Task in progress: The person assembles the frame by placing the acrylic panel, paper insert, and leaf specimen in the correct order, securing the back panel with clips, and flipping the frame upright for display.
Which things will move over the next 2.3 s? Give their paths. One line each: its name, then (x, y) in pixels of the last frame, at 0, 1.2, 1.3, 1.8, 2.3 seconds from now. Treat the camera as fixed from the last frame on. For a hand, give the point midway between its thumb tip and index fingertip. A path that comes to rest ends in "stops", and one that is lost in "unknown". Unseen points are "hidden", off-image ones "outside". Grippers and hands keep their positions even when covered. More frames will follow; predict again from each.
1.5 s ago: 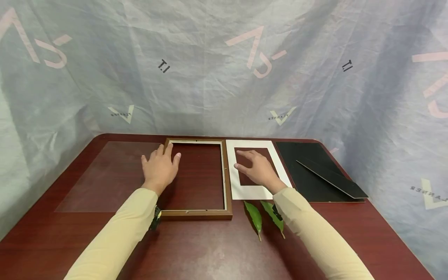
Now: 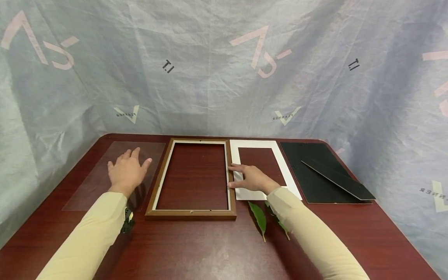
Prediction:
left hand: (146, 154) (106, 166) (102, 169) (97, 177) (99, 189)

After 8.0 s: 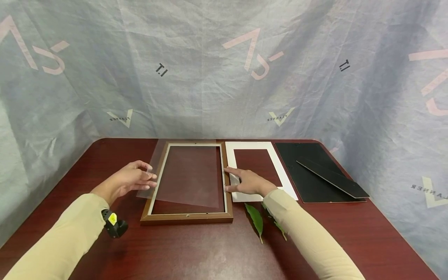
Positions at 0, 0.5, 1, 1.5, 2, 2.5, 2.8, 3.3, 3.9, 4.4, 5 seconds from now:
clear acrylic panel: (184, 171) (188, 174) (191, 176) stops
left hand: (154, 173) (159, 179) (162, 180) (162, 181) (162, 186) (167, 185) (179, 191) (187, 197) (186, 194) (169, 187) (160, 187)

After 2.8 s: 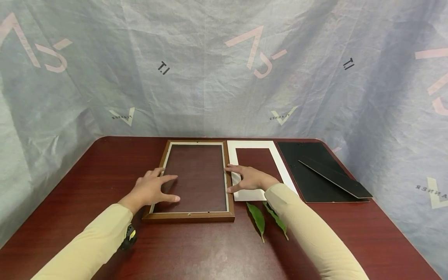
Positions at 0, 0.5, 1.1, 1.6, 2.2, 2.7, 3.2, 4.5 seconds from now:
left hand: (181, 189) (189, 196) (188, 193) (171, 186) (162, 186) stops

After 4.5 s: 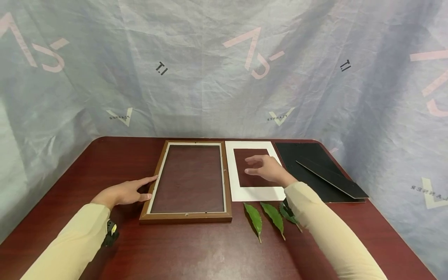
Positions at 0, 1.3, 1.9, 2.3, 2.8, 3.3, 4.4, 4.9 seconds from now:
white paper mat insert: (256, 170) (256, 170) (256, 170) (256, 170) (258, 167) (260, 166) (263, 164) (264, 162)
right hand: (248, 166) (286, 172) (285, 181) (286, 181) (288, 176) (292, 172) (296, 168) (296, 161)

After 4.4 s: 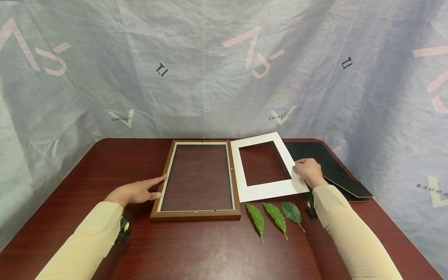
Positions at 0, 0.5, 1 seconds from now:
white paper mat insert: (264, 164) (266, 161) (269, 152)
right hand: (298, 167) (298, 160) (301, 148)

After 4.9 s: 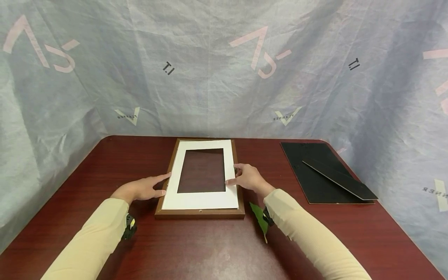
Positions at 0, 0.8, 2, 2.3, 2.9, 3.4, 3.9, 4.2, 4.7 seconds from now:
right hand: (232, 174) (235, 176) (242, 175) (246, 171) (255, 170) (260, 181) (264, 194) (263, 203) (261, 214)

